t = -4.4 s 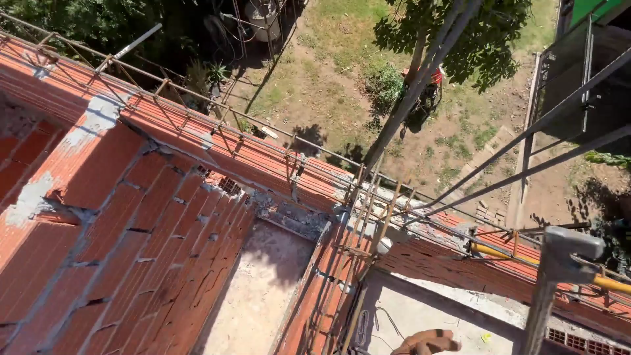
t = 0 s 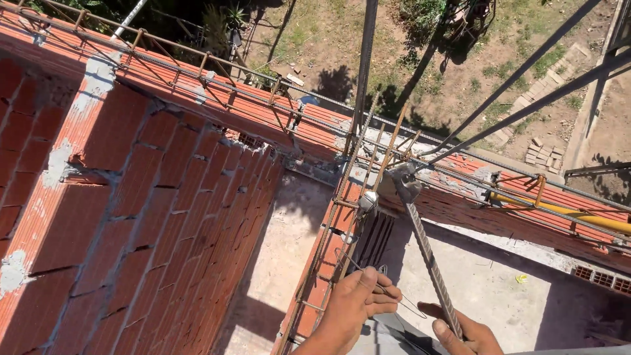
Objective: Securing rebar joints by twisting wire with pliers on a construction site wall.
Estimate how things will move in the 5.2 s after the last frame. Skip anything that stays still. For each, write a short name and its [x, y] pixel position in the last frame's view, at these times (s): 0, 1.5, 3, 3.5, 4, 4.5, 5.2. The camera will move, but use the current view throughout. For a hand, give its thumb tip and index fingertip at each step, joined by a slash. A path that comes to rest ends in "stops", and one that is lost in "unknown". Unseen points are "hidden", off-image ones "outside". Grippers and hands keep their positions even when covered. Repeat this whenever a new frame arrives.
rebar bending tool with green handle: [437, 281] [457, 282] [399, 251] [389, 244] [393, 227] [384, 238] [392, 239]
long upright ribbed steel rebar: [527, 110] [527, 110] [527, 110] [527, 110] hidden hidden [396, 67]
thin bent piece of tie wire: [396, 299] [378, 278] [431, 265] hidden hidden hidden hidden
left hand: [370, 268]/[389, 281] [353, 269]/[343, 270] [412, 273]/[392, 260] unknown
right hand: [426, 314]/[411, 305] [455, 310]/[461, 322] [395, 257]/[383, 262] [385, 251]/[374, 261] [384, 234]/[381, 245] [385, 253]/[367, 239] [390, 259]/[379, 246]

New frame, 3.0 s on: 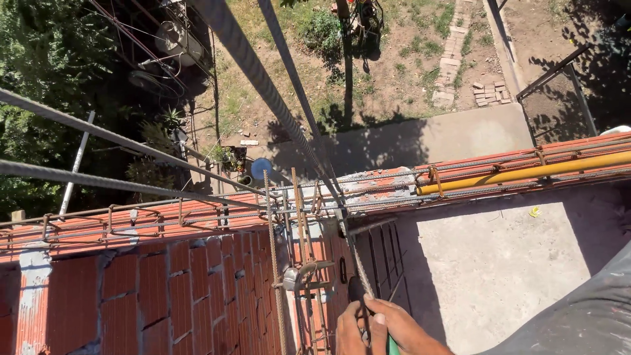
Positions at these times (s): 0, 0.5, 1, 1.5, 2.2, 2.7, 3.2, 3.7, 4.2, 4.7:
rebar bending tool with green handle: [367, 286] [359, 280] [350, 266] [354, 276] [358, 276] [357, 278] [346, 291] [367, 290] [369, 290] [399, 286]
long upright ribbed steel rebar: [271, 99] [271, 99] hidden hidden [186, 199] [193, 189] [197, 163] [203, 131] [195, 205] [195, 169]
right hand: [366, 294]/[357, 305] [359, 289]/[354, 306] [346, 278]/[346, 291] [362, 290]/[340, 285] [366, 296]/[348, 290] [362, 299]/[348, 294] [350, 320]/[352, 329] [364, 301]/[363, 315] [363, 303]/[366, 316] [396, 299]/[403, 306]

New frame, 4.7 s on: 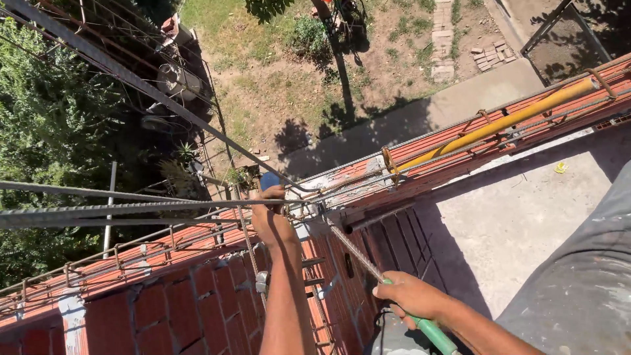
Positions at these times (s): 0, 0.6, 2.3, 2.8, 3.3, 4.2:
rebar bending tool with green handle: [378, 274] [457, 252] hidden hidden [469, 266] [450, 266]
long upright ribbed steel rebar: [158, 207] [192, 171] stops
left hand: [255, 200]/[278, 196] [346, 224]/[349, 229] [388, 215]/[380, 212] [279, 298]/[284, 299] [284, 291]/[260, 283] [271, 293]/[259, 284]
right hand: [376, 287]/[385, 293] [489, 249]/[479, 252] unknown

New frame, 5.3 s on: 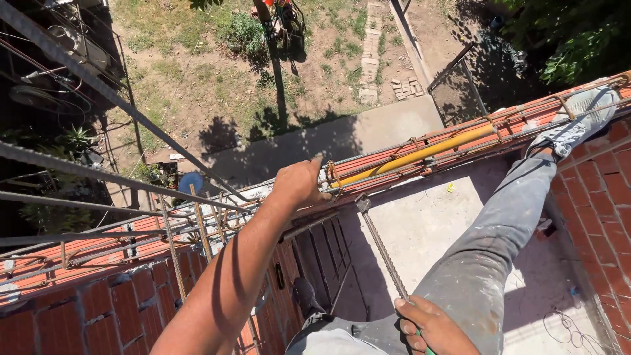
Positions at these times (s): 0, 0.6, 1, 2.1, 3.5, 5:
rebar bending tool with green handle: [393, 276] [391, 261] [371, 247] [376, 243] [377, 249] hidden
left hand: [329, 198]/[318, 160] [331, 196]/[311, 175] [335, 195]/[313, 175] [348, 194]/[309, 185] [334, 159]/[314, 181] [322, 327]/[318, 317]
right hand: [394, 300]/[409, 313] [382, 272]/[389, 274] [372, 251]/[369, 284] [376, 244]/[376, 282] [376, 244]/[372, 285] unknown

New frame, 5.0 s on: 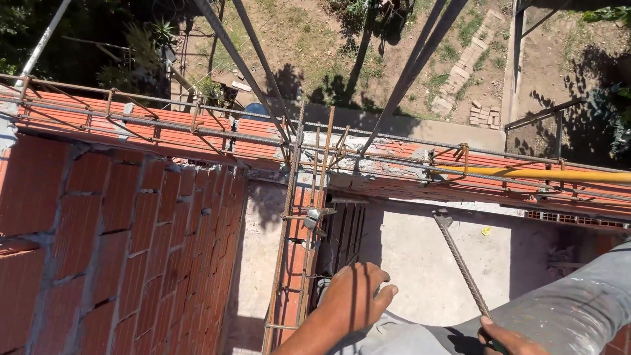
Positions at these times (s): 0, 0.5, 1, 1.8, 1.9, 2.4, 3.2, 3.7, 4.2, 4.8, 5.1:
rebar bending tool with green handle: hidden [438, 292] [427, 289] [417, 289] [419, 287] [412, 246] [396, 214] [371, 223] [372, 241] [337, 231] [345, 233]
long upright ribbed steel rebar: [406, 71] [406, 71] [416, 29] outside outside [408, 4] outside outside outside [427, 44] [440, 73]
left hand: [396, 288]/[385, 279] [386, 252]/[382, 248] [411, 72]/[401, 93] [381, 14]/[376, 47] [380, 16]/[373, 41] [420, 13]/[395, 71] outside/[395, 54] outside/[401, 54] [429, 24]/[405, 75] [439, 114]/[417, 145] [435, 134]/[431, 143]

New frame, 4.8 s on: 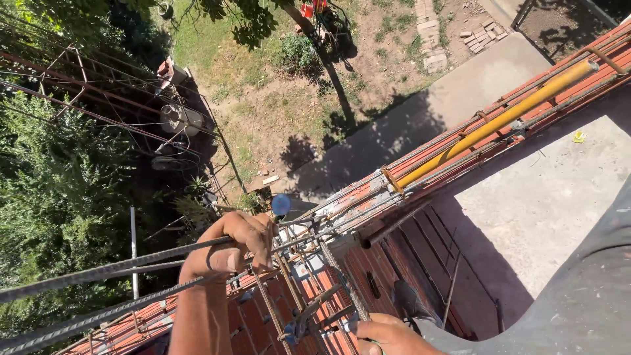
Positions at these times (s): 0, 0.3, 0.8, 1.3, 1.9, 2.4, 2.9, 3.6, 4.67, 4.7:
rebar bending tool with green handle: [358, 301] [360, 303] [365, 307] [372, 296] [363, 292] [366, 288] [398, 286] [426, 261] [444, 283] [444, 284]
long upright ribbed steel rebar: [158, 258] [189, 262] [145, 219] [123, 193] [153, 130] [136, 140] [127, 147] [136, 154] [226, 176] [223, 179]
long upright ribbed steel rebar: [153, 298] [153, 298] [153, 298] [153, 298] [153, 298] [153, 298] [153, 298] [96, 247] [166, 243] [165, 247]
left hand: [238, 260]/[270, 266] [254, 270]/[272, 263] [275, 219]/[261, 245] [272, 198]/[274, 229] [239, 149]/[247, 186] [246, 164]/[257, 199] [246, 176]/[248, 199] [210, 252]/[256, 233] [239, 231]/[280, 217] [235, 235]/[283, 219]

